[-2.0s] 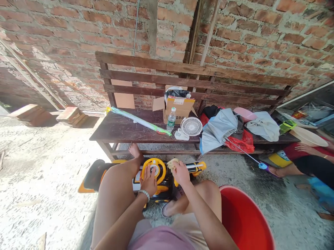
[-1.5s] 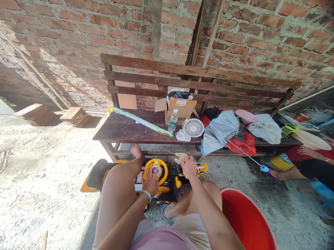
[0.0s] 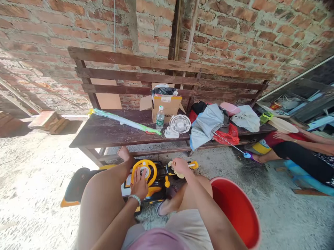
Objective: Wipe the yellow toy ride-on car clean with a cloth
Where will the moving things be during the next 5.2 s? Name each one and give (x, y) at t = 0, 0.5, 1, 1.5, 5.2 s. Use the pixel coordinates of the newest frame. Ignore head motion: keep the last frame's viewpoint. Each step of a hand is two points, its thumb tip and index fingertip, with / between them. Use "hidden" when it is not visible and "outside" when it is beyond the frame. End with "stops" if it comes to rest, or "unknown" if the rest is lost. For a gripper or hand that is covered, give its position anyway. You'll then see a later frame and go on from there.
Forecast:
pale yellow cloth: (175, 168) (194, 166) (192, 162) (182, 174) (176, 181)
right hand: (172, 164)/(173, 166) (182, 164)/(181, 163) (195, 162)/(194, 160) (176, 178)/(180, 170) (176, 167)/(175, 173)

